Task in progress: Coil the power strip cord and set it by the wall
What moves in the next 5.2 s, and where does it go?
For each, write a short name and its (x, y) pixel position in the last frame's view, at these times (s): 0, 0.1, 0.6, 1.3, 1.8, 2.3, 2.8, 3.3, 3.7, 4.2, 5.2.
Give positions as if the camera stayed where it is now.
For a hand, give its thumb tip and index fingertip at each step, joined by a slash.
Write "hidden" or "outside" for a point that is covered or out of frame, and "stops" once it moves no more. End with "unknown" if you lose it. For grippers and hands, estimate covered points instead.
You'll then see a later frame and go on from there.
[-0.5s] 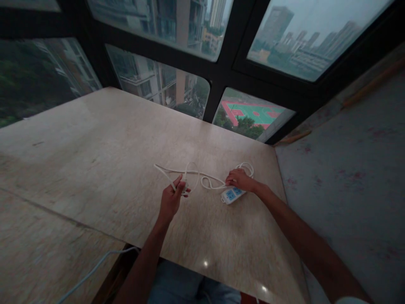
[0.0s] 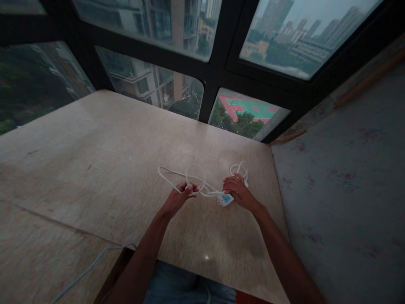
white power strip with cord: (227, 198) (226, 200) (235, 193) (238, 197) (236, 198) (244, 206) (250, 220) (247, 218) (246, 215) (244, 210) (248, 212)
left hand: (192, 187)/(196, 187) (192, 185)/(196, 186) (193, 179)/(197, 181) (126, 166)/(136, 168) (122, 184)/(131, 185) (150, 208)/(162, 207) (195, 234)/(204, 226) (192, 232)/(198, 216) (189, 240)/(193, 226) (180, 237)/(178, 231) (203, 246)/(202, 239)
right hand: (225, 190)/(222, 193) (223, 194)/(221, 197) (215, 219)/(214, 226) (245, 206)/(243, 204) (256, 183)/(254, 182) (247, 186)/(241, 174) (234, 234)/(224, 214) (197, 245)/(205, 217) (207, 241)/(208, 226) (201, 239)/(203, 227) (215, 246)/(215, 228)

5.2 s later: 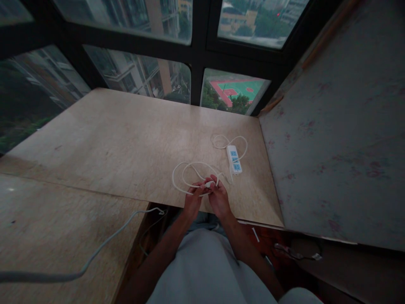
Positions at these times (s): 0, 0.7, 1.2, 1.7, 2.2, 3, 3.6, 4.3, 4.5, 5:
left hand: (204, 186)/(204, 184) (183, 182)/(184, 182) (196, 187)/(206, 197) (195, 189)/(196, 190) (183, 190)/(187, 194) (189, 186)/(194, 186) (195, 186)/(193, 197) (193, 188)/(192, 196) (191, 188)/(188, 197) (166, 177)/(164, 187)
right hand: (213, 184)/(213, 177) (222, 180)/(219, 175) (204, 190)/(197, 191) unknown

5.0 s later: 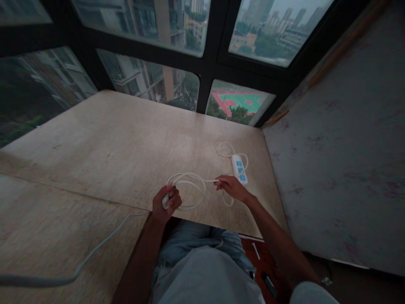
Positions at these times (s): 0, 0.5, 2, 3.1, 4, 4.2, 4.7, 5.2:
left hand: (171, 185)/(169, 196) (155, 176)/(156, 189) (168, 185)/(164, 200) (166, 189)/(164, 203) (180, 191)/(176, 206) (182, 187)/(179, 201) (172, 189)/(168, 203) (177, 185)/(176, 199)
right hand: (215, 183)/(214, 187) (215, 205)/(212, 193) (191, 182)/(196, 164) (199, 179)/(205, 188) (196, 183)/(194, 185) (200, 184)/(197, 184) (211, 189)/(204, 193) (212, 179)/(210, 177)

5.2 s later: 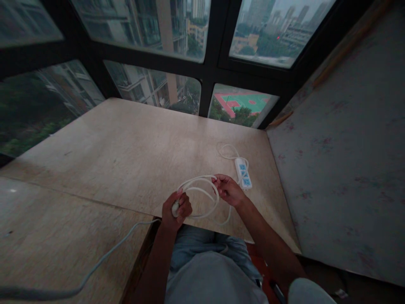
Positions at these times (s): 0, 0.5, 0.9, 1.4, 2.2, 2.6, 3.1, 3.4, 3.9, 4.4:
white power strip with cord: (243, 173) (243, 173) (244, 175) (245, 174) (245, 174) (247, 174) (251, 173) stops
left hand: (181, 191)/(179, 205) (181, 184)/(184, 196) (187, 183)/(192, 188) (193, 204)/(196, 191) (203, 187)/(203, 198) (200, 187)/(192, 200) (160, 179)/(157, 195) (148, 180)/(148, 196) (159, 184)/(157, 201) (161, 185)/(159, 204)
right hand: (215, 184)/(213, 183) (225, 195)/(214, 175) (217, 192)/(214, 171) (216, 190)/(207, 181) (221, 201)/(209, 192) (220, 207)/(216, 198) (227, 195)/(224, 200) (228, 199)/(224, 198) (237, 179)/(233, 177) (212, 191)/(211, 187)

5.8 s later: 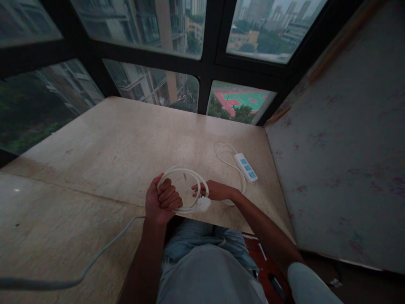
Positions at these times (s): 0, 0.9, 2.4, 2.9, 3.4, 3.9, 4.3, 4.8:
white power strip with cord: (246, 168) (245, 166) (245, 164) (248, 165) (246, 162) (250, 164) (253, 168) (255, 168)
left hand: (163, 175)/(158, 194) (160, 165)/(156, 184) (195, 175)/(204, 175) (232, 198)/(227, 192) (217, 186)/(219, 184) (231, 194)/(222, 200) (241, 207)/(243, 213) (234, 199)/(226, 199)
right hand: (195, 197)/(194, 198) (214, 193)/(195, 182) (225, 164)/(223, 164) (241, 160)/(234, 161) (251, 161)/(248, 169) (257, 172)/(253, 179) (260, 179)/(257, 185) (265, 184)/(261, 191)

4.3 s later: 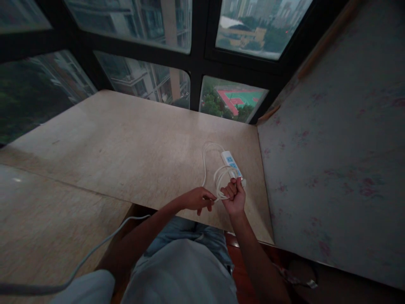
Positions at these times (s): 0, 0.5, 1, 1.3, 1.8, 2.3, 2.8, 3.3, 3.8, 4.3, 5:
left hand: (215, 204)/(217, 210) (211, 197)/(204, 197) (187, 198)/(183, 200) (189, 196)/(190, 194) (202, 192)/(205, 184) (190, 198)/(199, 200) (199, 209)/(202, 200) (196, 202)/(198, 206) (196, 202)/(199, 211) (192, 204)/(190, 202) (194, 211)/(190, 207)
right hand: (239, 177)/(234, 183) (242, 183)/(238, 190) (250, 184)/(247, 191) (243, 194)/(240, 201) (220, 204)/(224, 211) (216, 193)/(217, 201) (232, 183)/(231, 190) (228, 186)/(226, 193) (230, 195)/(228, 200) (224, 193)/(223, 199) (224, 188)/(224, 193)

